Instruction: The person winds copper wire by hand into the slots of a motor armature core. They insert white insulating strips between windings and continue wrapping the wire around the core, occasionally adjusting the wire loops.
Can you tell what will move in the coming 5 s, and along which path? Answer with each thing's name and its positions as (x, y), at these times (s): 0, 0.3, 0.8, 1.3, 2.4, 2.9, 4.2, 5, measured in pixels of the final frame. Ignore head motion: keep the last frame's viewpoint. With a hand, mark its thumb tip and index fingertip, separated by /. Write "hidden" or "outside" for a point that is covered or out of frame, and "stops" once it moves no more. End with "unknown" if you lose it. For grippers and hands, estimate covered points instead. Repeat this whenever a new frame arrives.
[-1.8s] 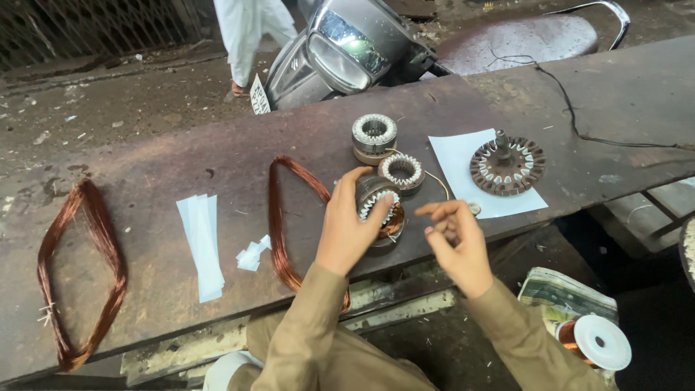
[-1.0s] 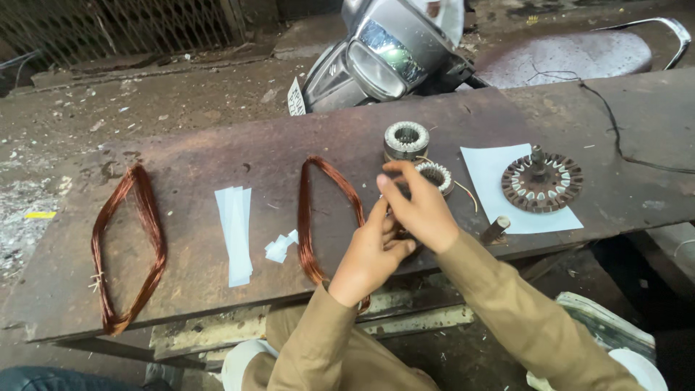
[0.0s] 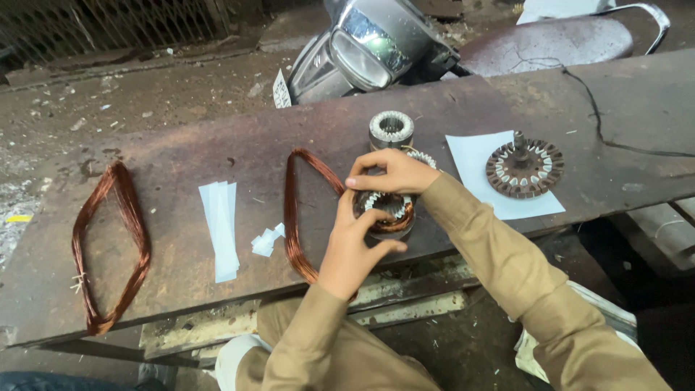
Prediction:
left hand: (401, 248)/(385, 220) (395, 226)/(355, 183) (400, 231)/(341, 178) (397, 233)/(359, 154) (393, 205)/(380, 194) (382, 208)/(375, 199) (382, 206)/(367, 203) (384, 197)/(377, 179)
right hand: (354, 186)/(353, 185) (357, 181)/(354, 182) (357, 181)/(352, 184) (362, 187)/(356, 185) (414, 202)/(416, 181) (397, 196)/(399, 179) (384, 204)/(418, 189) (441, 185)/(434, 180)

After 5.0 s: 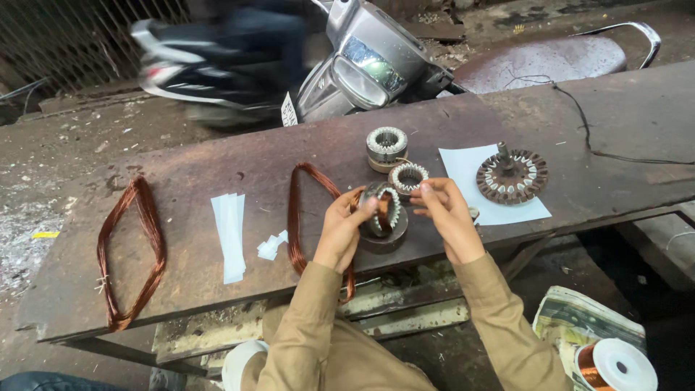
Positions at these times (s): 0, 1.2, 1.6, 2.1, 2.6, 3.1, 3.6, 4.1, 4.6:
left hand: (373, 199)/(369, 185) (330, 224)/(331, 218) (349, 238)/(348, 232) (389, 267)/(388, 264) (462, 353)/(465, 348) (444, 357)/(436, 338) (405, 212)/(398, 197) (405, 225)/(417, 225) (397, 212)/(408, 208)
right hand: (426, 187)/(421, 184) (392, 175)/(388, 177) (393, 167)/(386, 175) (398, 164)/(391, 167) (424, 193)/(423, 190) (487, 215)/(475, 219) (442, 202)/(447, 201) (409, 217)/(411, 223) (412, 210)/(409, 217)

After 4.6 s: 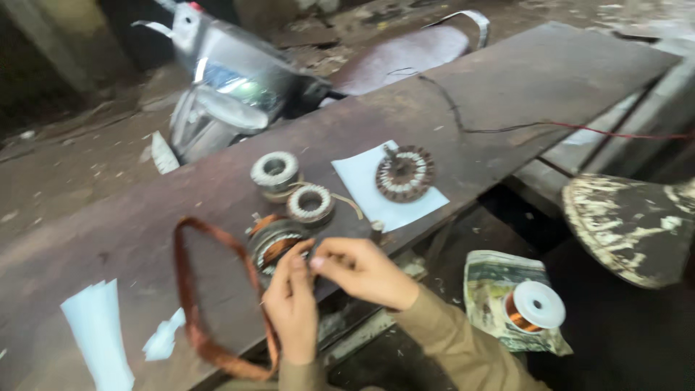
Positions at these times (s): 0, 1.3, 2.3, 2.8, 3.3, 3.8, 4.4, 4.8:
left hand: (298, 259)/(310, 248) (296, 254)/(305, 249) (304, 258)/(314, 254) (305, 259)/(312, 253) (307, 256)/(315, 251) (312, 262)/(318, 254) (333, 262)/(322, 270) (310, 264)/(312, 253)
right hand: (312, 255)/(313, 261) (318, 247)/(320, 249) (321, 245)/(326, 251) (321, 251)/(325, 252) (321, 255)/(324, 256) (330, 249)/(331, 252) (323, 255)/(322, 253) (336, 240)/(353, 241)

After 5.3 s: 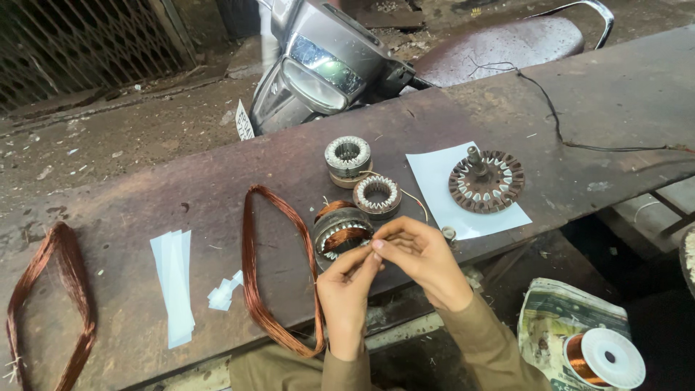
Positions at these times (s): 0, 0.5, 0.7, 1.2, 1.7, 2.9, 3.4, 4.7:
copper wire coil loop: (282, 272) (282, 272) (282, 272) (282, 272) (282, 272) (282, 390) (431, 355) (386, 266)
left hand: (376, 257)/(375, 245) (375, 251)/(376, 240) (374, 249)/(374, 236) (382, 258)/(377, 247) (248, 288)/(247, 273) outside (392, 389)/(375, 379) (325, 305)/(339, 313)
right hand: (379, 246)/(375, 239) (375, 238)/(370, 235) (374, 237)/(369, 231) (373, 234)/(369, 226) (349, 371)/(340, 367) (400, 348)/(391, 349) (477, 339)/(444, 293) outside/(392, 383)

